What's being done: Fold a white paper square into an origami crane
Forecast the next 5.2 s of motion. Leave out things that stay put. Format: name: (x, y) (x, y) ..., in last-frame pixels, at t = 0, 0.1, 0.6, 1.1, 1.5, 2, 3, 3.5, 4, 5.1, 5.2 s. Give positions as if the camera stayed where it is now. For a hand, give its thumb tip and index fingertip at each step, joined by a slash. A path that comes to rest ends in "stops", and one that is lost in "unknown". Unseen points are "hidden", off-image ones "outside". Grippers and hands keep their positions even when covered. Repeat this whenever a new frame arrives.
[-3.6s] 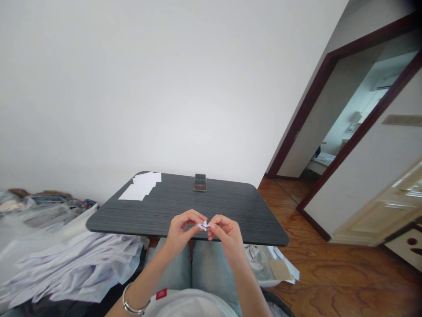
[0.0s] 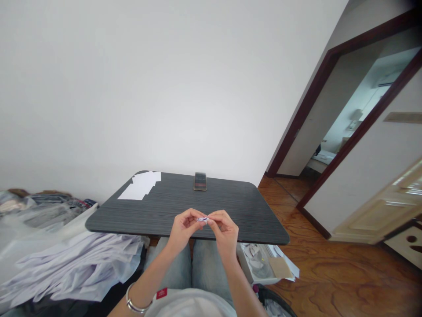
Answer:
left hand: (206, 223)/(204, 222) (206, 223)/(203, 222) (208, 222)/(204, 222) (207, 223)/(204, 222) (207, 222)/(203, 221) (204, 217)/(204, 218) (203, 216)/(199, 212) (203, 217)/(198, 215) (204, 218)/(202, 216) (203, 217)/(194, 216) (203, 218)/(195, 216)
right hand: (209, 219)/(207, 219) (210, 219)/(207, 220) (211, 219)/(209, 223) (212, 219)/(210, 223) (210, 218)/(208, 222) (216, 215)/(210, 212) (207, 217)/(205, 215) (205, 219)/(207, 217) (207, 217)/(209, 217) (212, 215)/(211, 216) (208, 217)/(211, 211)

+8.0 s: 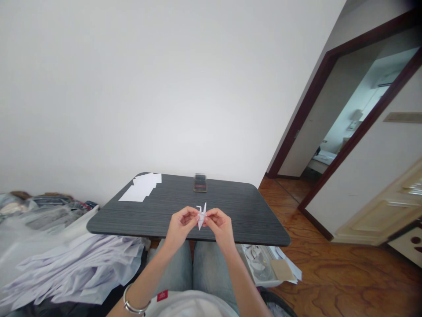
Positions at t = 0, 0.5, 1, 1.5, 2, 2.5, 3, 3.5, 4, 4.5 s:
left hand: (201, 218)/(200, 217) (201, 219)/(201, 221) (201, 218)/(196, 218) (201, 219)/(197, 213) (200, 216)/(197, 216) (191, 209)/(193, 208) (198, 214)/(195, 223) (198, 214)/(194, 224) (196, 213)/(193, 223) (196, 213)/(191, 223)
right hand: (205, 218)/(205, 217) (207, 220)/(208, 222) (209, 217)/(207, 213) (204, 219)/(204, 221) (203, 219)/(201, 227) (208, 216)/(207, 219) (209, 217)/(208, 224) (212, 215)/(211, 225) (214, 215)/(214, 226) (215, 216)/(215, 227)

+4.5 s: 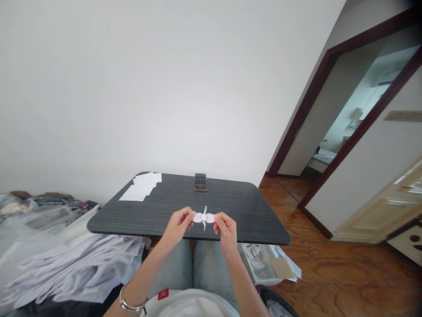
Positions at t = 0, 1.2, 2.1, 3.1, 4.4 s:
white origami crane: (204, 217) (200, 226) (200, 226) (199, 217) (241, 194)
left hand: (196, 212)/(192, 222) (199, 217)/(200, 222) (200, 217)/(199, 221) (197, 211)/(197, 213) (184, 200)/(186, 202)
right hand: (216, 215)/(215, 226) (211, 217)/(212, 228) (208, 218)/(211, 230) (209, 218)/(209, 219) (246, 191)/(245, 193)

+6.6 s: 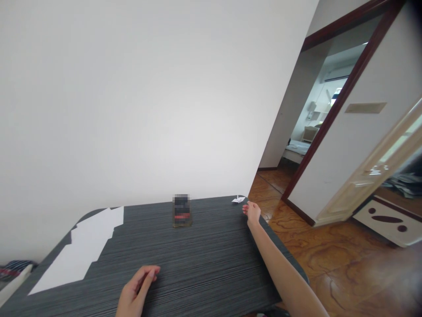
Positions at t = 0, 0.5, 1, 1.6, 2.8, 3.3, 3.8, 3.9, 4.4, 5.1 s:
white paper square: (67, 267) (67, 267) (63, 273) (88, 299) (148, 282) (175, 295) (185, 310) (186, 314) (184, 304) outside
left hand: (156, 273)/(159, 272) (147, 295)/(153, 285) (74, 310)/(66, 291) outside outside outside outside outside outside outside
right hand: (247, 200)/(246, 202) (226, 250)/(226, 246) (230, 273)/(227, 268) (229, 277)/(227, 272) (229, 291)/(224, 276) outside/(191, 314) outside outside outside outside

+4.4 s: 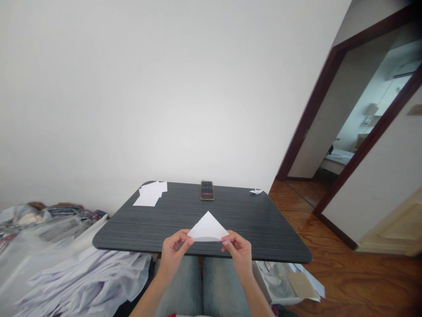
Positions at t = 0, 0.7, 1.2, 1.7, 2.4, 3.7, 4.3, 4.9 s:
white paper square: (208, 230) (207, 238) (204, 242) (204, 240) stops
left hand: (191, 240)/(191, 245) (199, 242)/(197, 240) (203, 236)/(196, 243) (203, 232)/(196, 241) (200, 231)/(196, 226) (199, 231)/(197, 227) stops
right hand: (222, 241)/(222, 242) (219, 238)/(222, 246) (219, 239)/(221, 245) (219, 239)/(222, 245) (222, 234)/(220, 234) (230, 229)/(225, 239) (227, 231)/(225, 236) (221, 232)/(220, 236)

